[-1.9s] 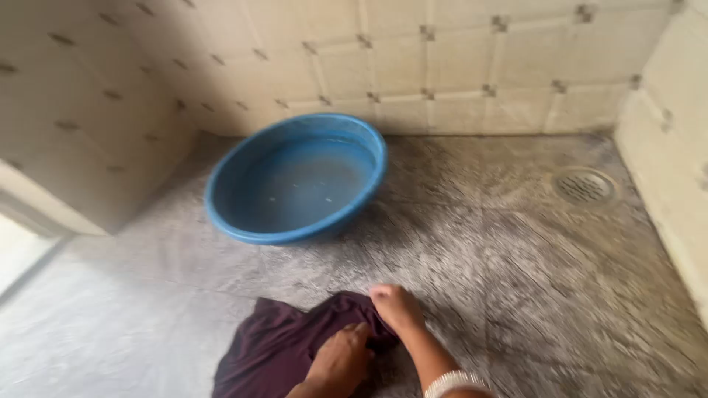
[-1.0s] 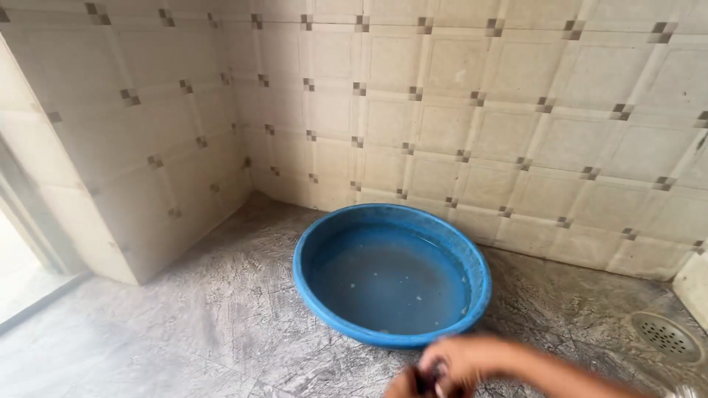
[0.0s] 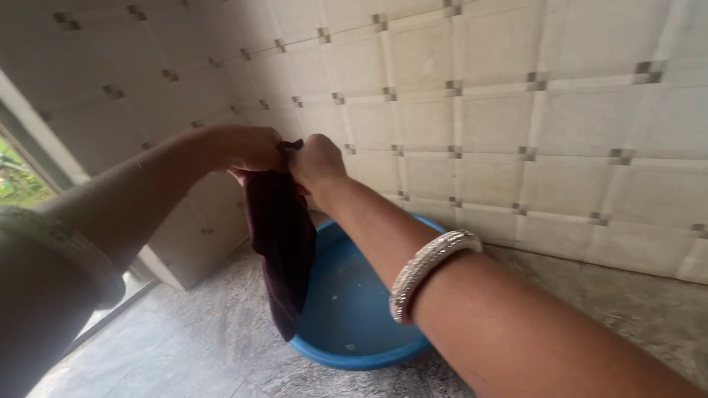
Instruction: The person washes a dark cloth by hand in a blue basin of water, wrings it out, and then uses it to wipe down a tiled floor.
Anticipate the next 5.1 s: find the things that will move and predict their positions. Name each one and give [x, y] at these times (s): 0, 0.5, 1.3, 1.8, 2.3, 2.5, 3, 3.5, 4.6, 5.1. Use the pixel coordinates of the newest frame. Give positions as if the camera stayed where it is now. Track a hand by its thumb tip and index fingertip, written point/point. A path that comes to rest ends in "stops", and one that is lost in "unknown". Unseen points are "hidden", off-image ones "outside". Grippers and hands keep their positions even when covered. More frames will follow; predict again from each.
dark maroon cloth: [282, 238] [389, 224] [320, 214] [341, 204] [359, 263] [360, 266] [350, 265] [334, 211] [367, 272] [353, 251]
left hand: [310, 161]/[311, 162] [359, 156]/[357, 159] [294, 154]/[294, 152] [320, 162]/[317, 155] [351, 297]/[356, 290] [350, 308]/[354, 298] [331, 240]/[328, 234] [290, 156]/[286, 152] [353, 304]/[366, 296] [305, 252]/[309, 245]
right hand: [280, 148]/[288, 165] [370, 149]/[370, 161] [325, 132]/[334, 136] [350, 150]/[350, 137] [367, 292]/[363, 285] [372, 301]/[366, 293] [366, 235]/[358, 226] [359, 134]/[343, 129] [389, 299]/[379, 291] [391, 217]/[395, 212]

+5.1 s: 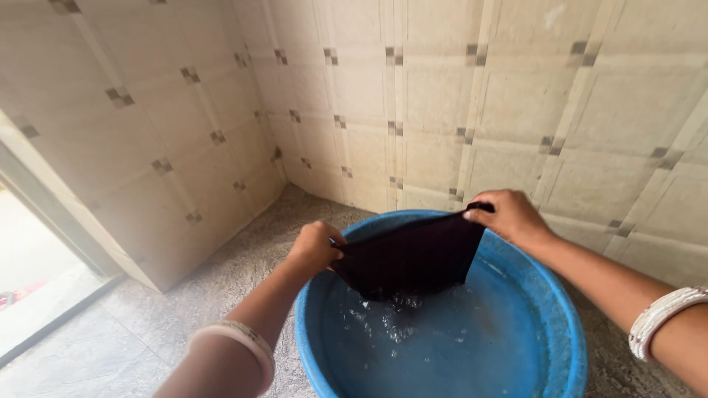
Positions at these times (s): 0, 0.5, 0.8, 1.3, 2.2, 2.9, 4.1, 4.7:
dark maroon cloth: [409, 256] [421, 206] [424, 256] [420, 291] [412, 230] [412, 297] [428, 293] [431, 280]
left hand: [341, 251]/[346, 243] [331, 149]/[337, 149] [395, 223]/[396, 212] [406, 340]/[408, 319] [381, 156]/[384, 159] [406, 309]/[404, 303] [413, 244]/[425, 259] [391, 224]/[405, 231]
right hand: [467, 216]/[470, 210] [516, 117]/[517, 117] [460, 201]/[456, 192] [447, 340]/[433, 313] [424, 172]/[433, 160] [428, 310]/[422, 303] [425, 277]/[426, 268] [425, 240]/[420, 232]

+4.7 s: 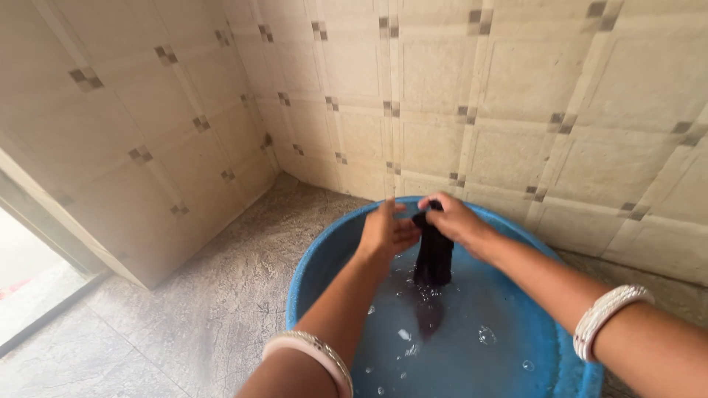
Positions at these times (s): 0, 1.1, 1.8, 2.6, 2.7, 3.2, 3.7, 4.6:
dark maroon cloth: [434, 260] [434, 297] [447, 200] [451, 292] [445, 297] [441, 277] [439, 206] [442, 293]
left hand: [390, 200]/[404, 208] [436, 315]/[421, 290] [475, 221]/[462, 209] [434, 288]/[433, 270] [435, 304]/[432, 284] [432, 246]/[437, 237] [444, 147]/[458, 128] [422, 301]/[422, 275]
right hand: [427, 217]/[421, 209] [440, 290]/[437, 275] [421, 120]/[432, 120] [454, 280]/[454, 270] [453, 294]/[452, 282] [466, 293]/[456, 261] [468, 246]/[462, 218] [468, 309]/[453, 277]

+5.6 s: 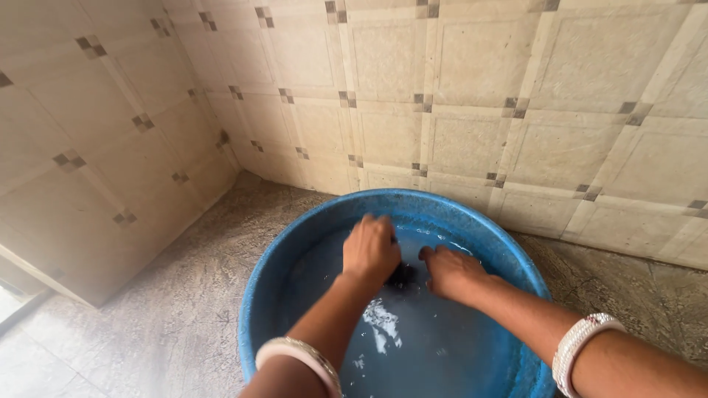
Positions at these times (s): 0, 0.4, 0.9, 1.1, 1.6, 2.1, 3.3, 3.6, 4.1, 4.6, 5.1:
dark maroon cloth: [400, 274] [407, 281] [422, 218] [411, 200] [389, 225] [377, 229] [388, 279] [396, 271] [364, 248] [389, 262] [407, 257]
left hand: [387, 240]/[388, 237] [381, 281]/[384, 272] [411, 168]/[416, 143] [353, 163]/[349, 149] [408, 274]/[379, 211] [407, 232]/[394, 221] [388, 284]/[378, 281] [401, 290]/[380, 263] [381, 265]/[370, 267] [427, 264]/[402, 259] [407, 277]/[397, 275]
right hand: [429, 283]/[423, 254] [430, 291]/[421, 259] [394, 237]/[397, 215] [396, 211]/[399, 196] [387, 222]/[364, 181] [374, 212]/[370, 181] [403, 274]/[399, 264] [406, 292]/[419, 281] [399, 274]/[359, 230] [393, 233]/[383, 222] [419, 265]/[416, 259]

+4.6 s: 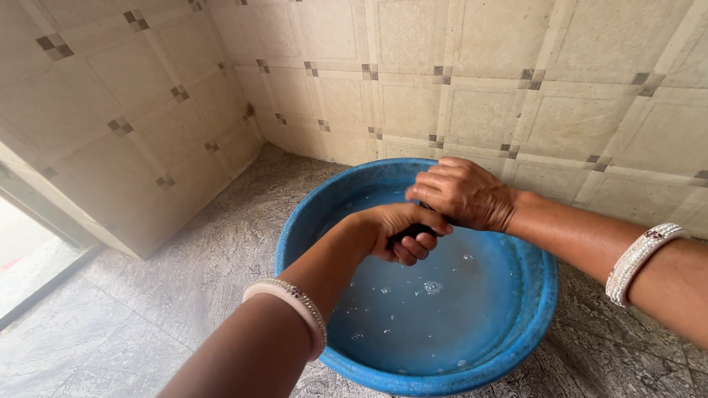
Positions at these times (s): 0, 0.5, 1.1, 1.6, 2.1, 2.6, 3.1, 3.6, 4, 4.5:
dark maroon cloth: [415, 230] [429, 228] [422, 231] [397, 209] [403, 212] [416, 209] [415, 239] [432, 223] [424, 225] [421, 214]
left hand: [449, 232]/[426, 228] [428, 246]/[420, 245] [414, 243]/[407, 233] [407, 232]/[398, 232] [428, 200]/[405, 207] [446, 208]/[428, 211] [436, 245]/[426, 240] [433, 244]/[425, 243] [412, 241]/[413, 243] [409, 225]/[403, 212]
right hand: [419, 205]/[410, 194] [440, 235]/[437, 230] [440, 252]/[441, 248] [428, 212]/[398, 181] [411, 196]/[391, 175] [412, 192]/[412, 183] [422, 232]/[429, 217] [438, 228]/[438, 225] [448, 236]/[446, 241] [448, 239]/[440, 233]

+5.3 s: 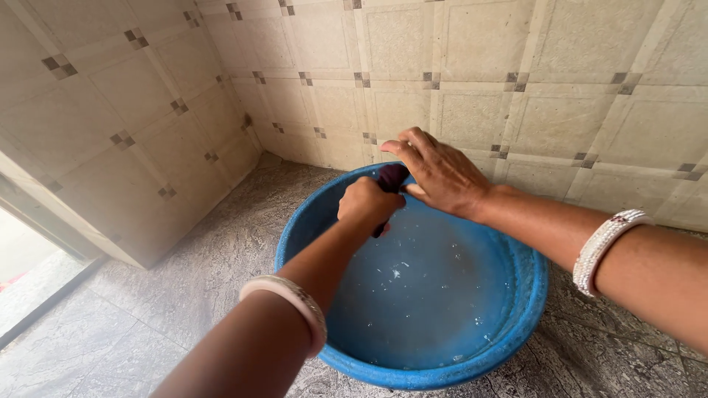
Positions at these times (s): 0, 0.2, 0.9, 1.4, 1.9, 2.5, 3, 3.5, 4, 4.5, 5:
dark maroon cloth: [389, 186] [380, 208] [416, 217] [426, 232] [426, 211] [411, 209] [413, 202] [396, 179] [411, 211] [421, 200] [424, 203]
left hand: [403, 201]/[388, 207] [405, 187]/[403, 198] [442, 193]/[440, 202] [455, 225]/[442, 224] [424, 225]/[413, 221] [398, 217]/[390, 200] [402, 211]/[393, 192] [415, 201]/[404, 203] [437, 205]/[448, 217] [457, 177]/[478, 188] [456, 181]/[498, 175]
right hand: [408, 193]/[384, 156] [399, 190]/[374, 165] [391, 181]/[387, 172] [414, 207]/[409, 200] [440, 210]/[440, 209] [430, 226]/[432, 229] [434, 227]/[435, 223] [418, 172]/[389, 149] [404, 180]/[402, 171] [399, 171]/[390, 160] [401, 168]/[394, 158]

